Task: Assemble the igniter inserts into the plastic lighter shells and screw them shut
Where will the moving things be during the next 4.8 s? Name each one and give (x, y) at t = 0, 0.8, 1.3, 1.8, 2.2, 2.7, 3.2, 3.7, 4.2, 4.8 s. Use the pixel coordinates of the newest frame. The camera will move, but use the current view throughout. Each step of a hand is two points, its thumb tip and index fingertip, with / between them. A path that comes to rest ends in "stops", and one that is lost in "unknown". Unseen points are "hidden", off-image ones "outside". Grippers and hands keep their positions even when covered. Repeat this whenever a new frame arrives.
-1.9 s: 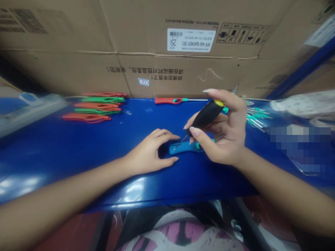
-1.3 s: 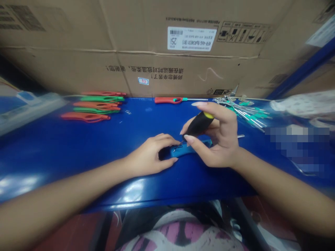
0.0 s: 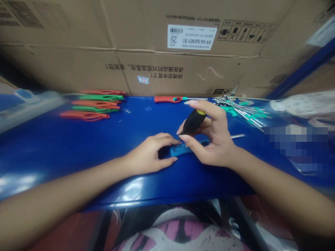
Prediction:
black and yellow screwdriver: (192, 123) (192, 121) (191, 125) (191, 122) (190, 122) (197, 129) (190, 122) (181, 122) (185, 122) (191, 130)
right hand: (184, 139)/(189, 104) (182, 138)/(188, 101) (181, 141)/(186, 109) (186, 134)/(185, 101) (191, 127)/(184, 100) (190, 133)/(189, 106) (195, 126)/(184, 99) (176, 125)/(167, 106) (188, 122)/(175, 98) (185, 133)/(176, 116)

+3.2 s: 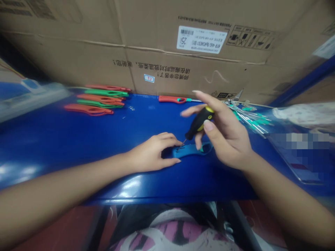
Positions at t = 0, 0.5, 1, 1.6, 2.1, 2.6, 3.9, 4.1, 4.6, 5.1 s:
black and yellow screwdriver: (198, 123) (189, 122) (194, 123) (200, 131) (194, 125) (191, 121) (196, 127) (194, 126) (198, 130) (189, 125)
right hand: (203, 127)/(194, 100) (185, 125)/(176, 105) (197, 122)/(186, 99) (193, 134)/(186, 117) (201, 124)/(187, 104) (194, 122)/(184, 101) (187, 134)/(181, 113) (196, 127)/(181, 108) (194, 133)/(182, 117) (195, 128)/(178, 108)

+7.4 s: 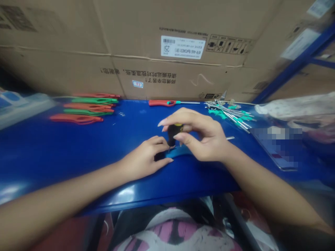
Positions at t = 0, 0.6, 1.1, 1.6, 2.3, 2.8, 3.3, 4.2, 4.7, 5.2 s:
black and yellow screwdriver: (173, 132) (223, 110) (218, 114) hidden hidden hidden hidden hidden hidden hidden
blue utility lighter: (184, 150) (174, 151) (172, 134) (168, 105) (172, 99) (173, 99) (177, 99) (176, 99) (172, 97) (165, 98)
left hand: (172, 159)/(176, 149) (157, 154)/(165, 146) (158, 135)/(161, 130) (157, 108)/(157, 105) (165, 105)/(167, 98) (171, 106)/(169, 105) (176, 105)/(172, 105) (173, 103)/(173, 101) (169, 100)/(167, 96) (106, 102)/(102, 100)
right hand: (177, 133)/(161, 122) (189, 125)/(187, 106) (211, 116)/(206, 114) (212, 123)/(207, 119) (211, 123)/(207, 118) (212, 123)/(208, 118) (214, 121)/(209, 115) (213, 122)/(208, 116) (215, 121)/(210, 115) (207, 122)/(207, 115)

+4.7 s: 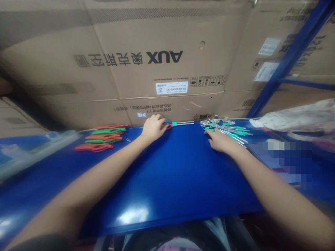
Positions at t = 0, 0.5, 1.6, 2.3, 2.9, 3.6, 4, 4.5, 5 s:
green lighter shell half: (108, 130) (108, 130) (109, 130) (163, 159) (167, 161) (174, 150) (172, 153) (170, 158) (170, 160)
green lighter shell half: (108, 132) (108, 132) (109, 131) (164, 161) (168, 164) (168, 162) (171, 167) (170, 171) (172, 172)
left hand: (167, 125)/(165, 122) (117, 132)/(114, 131) (115, 131)/(112, 132) (171, 164)/(167, 165) (163, 166)/(166, 153) (163, 167)/(164, 149) (166, 174)/(168, 158) (167, 179)/(171, 166) (166, 179)/(167, 168)
right hand: (210, 139)/(205, 134) (203, 140)/(203, 134) (197, 142)/(197, 136) (182, 160)/(174, 152) (182, 171)/(186, 168) (189, 145)/(191, 149) (184, 150)/(186, 151) (183, 161)/(181, 160) (182, 157)/(179, 156)

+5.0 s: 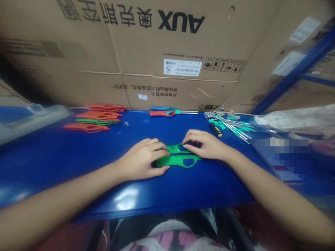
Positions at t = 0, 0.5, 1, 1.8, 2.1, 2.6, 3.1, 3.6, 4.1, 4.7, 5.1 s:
green lighter shell half: (176, 149) (175, 148) (175, 148) (164, 144) (163, 143) (161, 144) (168, 139) stops
green lighter shell half: (176, 161) (176, 158) (175, 160) (165, 157) (164, 156) (163, 154) (168, 166) (166, 167) (166, 162) (167, 151) (168, 151)
igniter insert with wires: hidden hidden (231, 117) (188, 129) (188, 130) (189, 131) (188, 132) (188, 131) (191, 120) (178, 141) (177, 146)
left hand: (168, 167)/(169, 157) (168, 165)/(170, 158) (167, 166)/(168, 158) (156, 162)/(154, 157) (156, 162)/(153, 156) (159, 151)/(160, 141) (161, 174)/(168, 164) (159, 158)/(163, 151) (161, 168)/(162, 160) (167, 159)/(162, 145) (165, 150)/(165, 148)
right hand: (186, 146)/(183, 146) (227, 122)/(227, 119) (227, 123)/(227, 122) (195, 133)/(196, 132) (195, 135)/(196, 134) (194, 136)/(196, 135) (193, 136)/(195, 136) (193, 135)/(195, 135) (195, 124)/(197, 126) (189, 149)/(190, 145) (188, 149)/(189, 148)

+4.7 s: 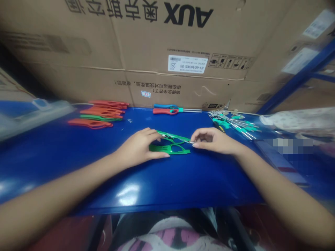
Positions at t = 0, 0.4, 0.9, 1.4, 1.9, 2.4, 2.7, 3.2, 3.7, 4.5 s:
igniter insert with wires: (181, 139) (180, 145) (179, 149) (179, 151) (179, 151) (176, 152) stops
left hand: (169, 157)/(164, 142) (168, 148)/(168, 146) (165, 148)/(168, 147) (166, 149)/(169, 147) (164, 148)/(169, 146) (165, 149)/(169, 147) (165, 150)/(170, 147) (168, 151)/(170, 151) (163, 152)/(170, 149) (168, 148)/(168, 150)
right hand: (192, 147)/(193, 144) (192, 148)/(192, 146) (190, 151)/(191, 150) (192, 152)/(188, 152) (191, 152)/(190, 153) (184, 152)/(183, 152) (186, 155)/(185, 156) stops

